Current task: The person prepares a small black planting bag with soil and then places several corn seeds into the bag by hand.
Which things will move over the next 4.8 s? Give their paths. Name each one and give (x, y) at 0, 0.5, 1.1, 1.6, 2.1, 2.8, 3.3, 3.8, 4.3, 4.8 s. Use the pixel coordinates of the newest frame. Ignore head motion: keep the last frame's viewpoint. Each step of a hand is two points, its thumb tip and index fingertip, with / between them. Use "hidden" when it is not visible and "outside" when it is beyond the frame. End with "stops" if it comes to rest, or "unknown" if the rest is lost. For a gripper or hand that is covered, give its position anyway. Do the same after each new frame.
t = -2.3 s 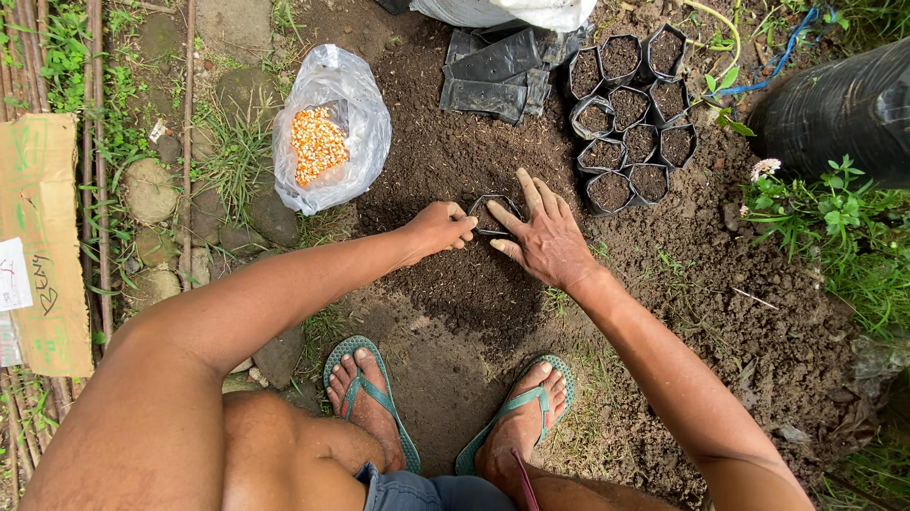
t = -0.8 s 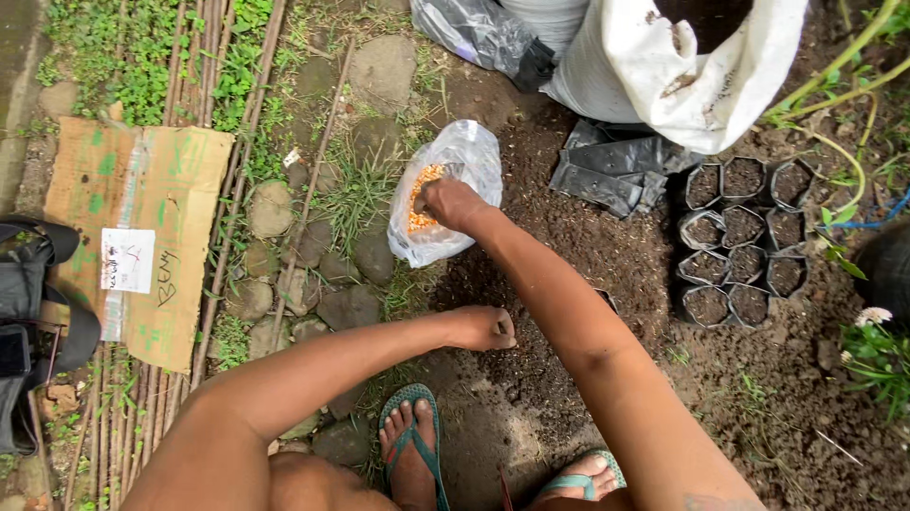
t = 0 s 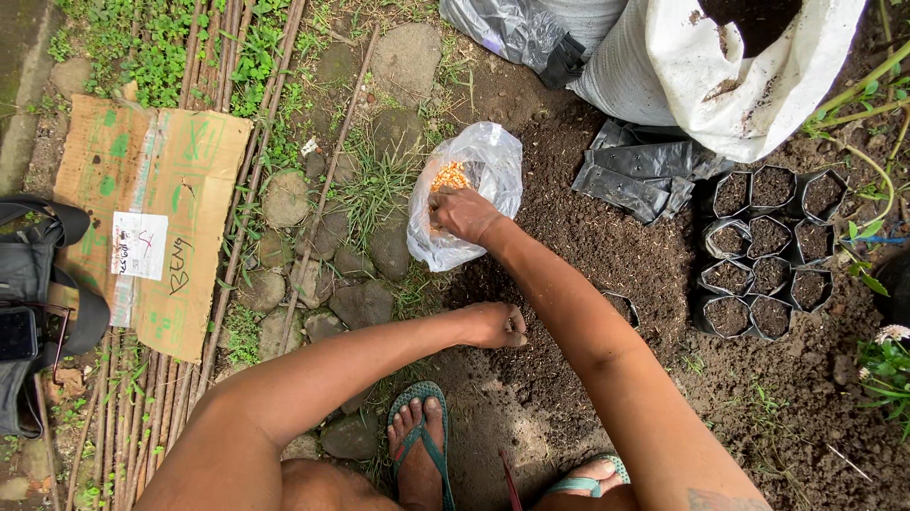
small black planting bag with soil: (620, 308) (620, 308) (613, 319) (608, 327) (616, 332) (619, 320) stops
left hand: (524, 341)/(521, 332) (517, 341)/(514, 330) (523, 339)/(520, 326) (573, 320)/(564, 319) (600, 321)/(588, 330) (597, 318)/(588, 318) (599, 338)/(587, 296) (591, 346)/(586, 296) stops
right hand: (441, 217)/(449, 222) (447, 221)/(453, 223) (462, 213)/(459, 206) (634, 336)/(633, 327) (643, 346)/(623, 332) (610, 387)/(576, 342) (640, 385)/(630, 370) (665, 343)/(654, 331) (644, 337)/(642, 325) (637, 332)/(636, 328)

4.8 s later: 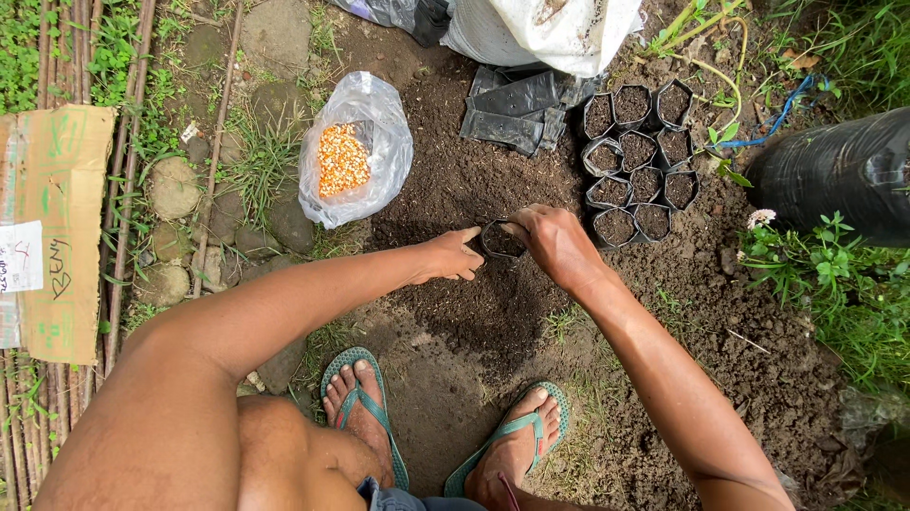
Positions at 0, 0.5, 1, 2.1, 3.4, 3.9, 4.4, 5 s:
right hand: (507, 235)/(509, 234) (517, 247)/(506, 243) (546, 265)/(544, 252) (517, 241)/(508, 233) (506, 254)/(507, 244) (513, 245)/(520, 240) (507, 240)/(505, 237) (513, 243)/(516, 233)

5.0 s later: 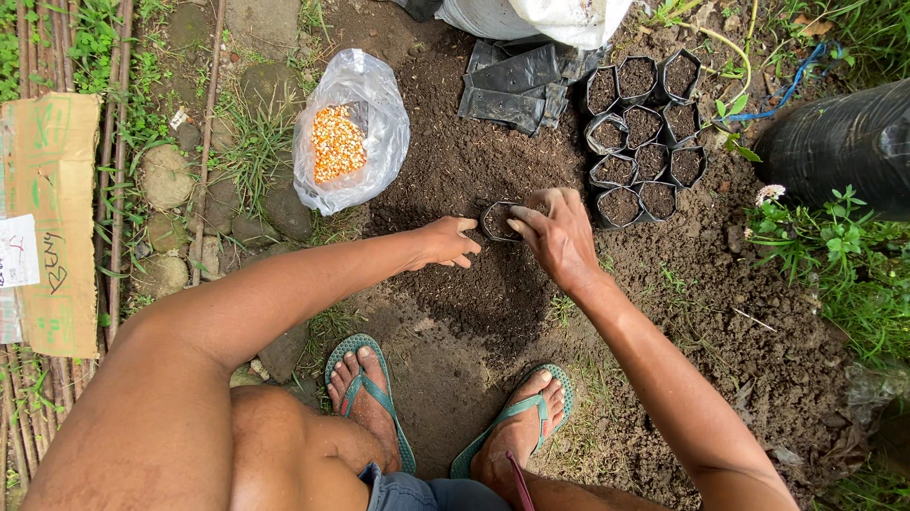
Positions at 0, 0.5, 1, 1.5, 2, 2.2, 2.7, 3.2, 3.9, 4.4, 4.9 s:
left hand: (471, 249)/(473, 223) (471, 251)/(472, 222) (479, 249)/(482, 204) (489, 220)/(482, 209) (488, 218)/(479, 212) (489, 217)/(480, 211) (487, 219)/(479, 213) (484, 219)/(476, 214) (493, 214)/(494, 208) (466, 206)/(465, 214) (421, 278)/(417, 276)
right hand: (515, 226)/(518, 216) (501, 256)/(498, 215) (503, 244)/(507, 206) (549, 231)/(548, 223) (527, 264)/(523, 259) (540, 240)/(536, 229) (525, 220)/(514, 211) (523, 223)/(518, 214) (530, 208)/(523, 206) (515, 224)/(517, 227) (515, 227)/(516, 221)

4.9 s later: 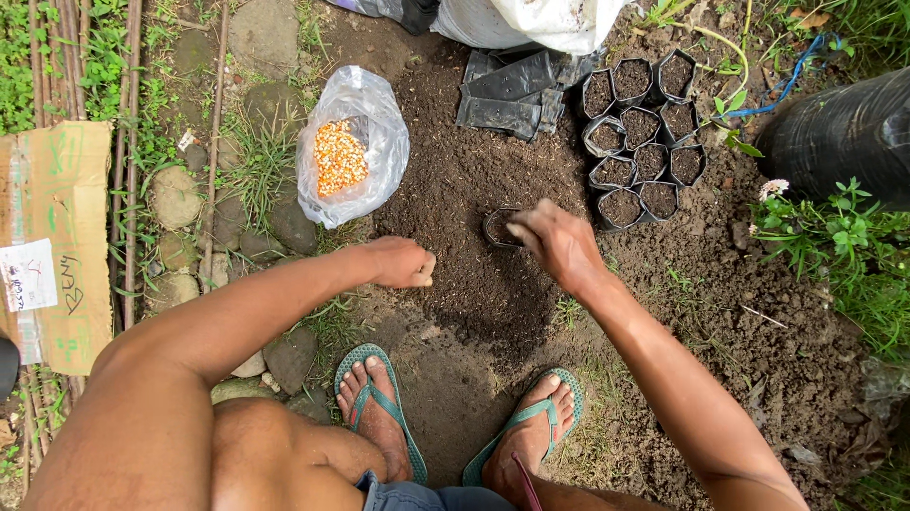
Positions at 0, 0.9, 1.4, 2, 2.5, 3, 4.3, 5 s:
left hand: (425, 285)/(421, 283) (473, 236)/(473, 233) (483, 218)/(475, 222) (478, 204)/(477, 209) (476, 206)/(483, 215) (486, 219)/(484, 216) (489, 224)/(482, 231) (482, 229)/(479, 234)
right hand: (515, 230)/(516, 225) (515, 236)/(508, 232) (520, 220)/(525, 220) (517, 212)/(514, 211) (506, 250)/(508, 212) (503, 262)/(522, 193) (525, 202)/(523, 206) (509, 221)/(506, 216)

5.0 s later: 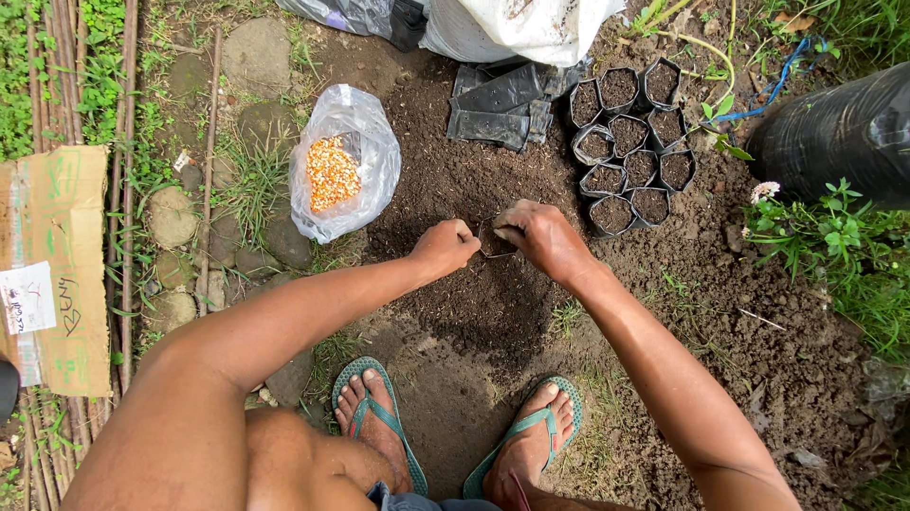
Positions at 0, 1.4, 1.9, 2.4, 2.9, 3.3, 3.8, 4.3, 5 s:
small black planting bag with soil: (495, 238) (493, 240) (494, 235) (500, 236) (502, 238) (503, 236) (494, 238) (526, 240) (568, 251)
left hand: (475, 241)/(472, 246) (482, 235)/(473, 243) (461, 218)/(466, 240) (466, 217)/(470, 243) (491, 245)/(474, 242) (488, 234)/(471, 233) (467, 217)/(468, 222) (501, 203)/(517, 231) (540, 232)/(550, 241)
right hand: (501, 233)/(497, 228) (497, 232)/(517, 242) (486, 269)/(487, 231) (498, 264)/(504, 224) (481, 275)/(498, 208) (494, 274)/(511, 198) (489, 264)/(487, 221) (518, 269)/(522, 221) (539, 273)/(548, 229)

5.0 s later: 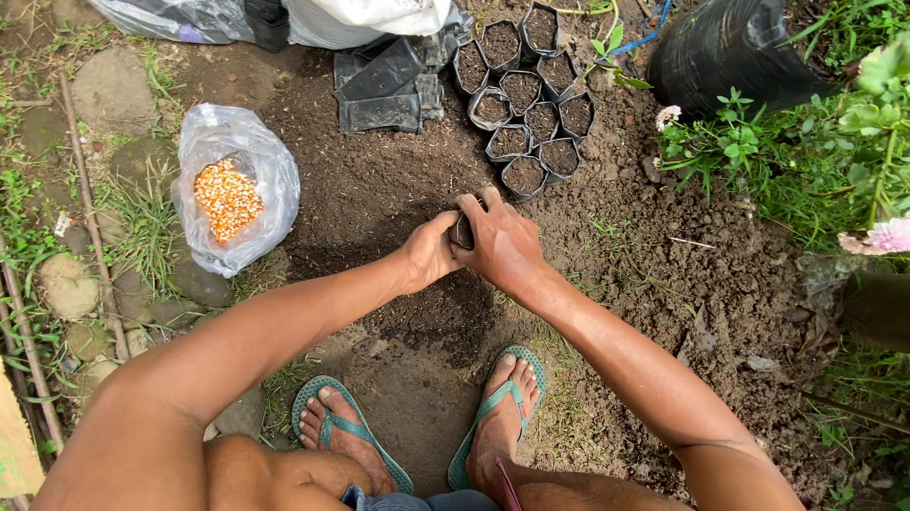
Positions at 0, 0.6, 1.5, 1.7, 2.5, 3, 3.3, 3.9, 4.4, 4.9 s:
small black planting bag with soil: (464, 231) (610, 174) (593, 151) (600, 157) stops
flat empty black planting bag: hidden hidden hidden hidden hidden hidden hidden hidden (429, 93) (392, 143)
left hand: (457, 212)/(472, 218) (460, 241)/(454, 247) (404, 253)/(401, 256) (395, 256)/(393, 258) (396, 254)/(393, 255) (390, 255)/(391, 265) (371, 246)/(374, 237) (266, 222)/(278, 213) (308, 239)/(315, 244) (384, 173)/(386, 175)
right hand: (458, 255)/(457, 209) (596, 196)/(610, 166) (586, 176)/(608, 134) (576, 175)/(632, 138) (574, 192)/(622, 150) (585, 205)/(625, 158) (631, 172)/(628, 196) (490, 195)/(511, 205) (416, 116)/(425, 121) (419, 144)/(425, 145)

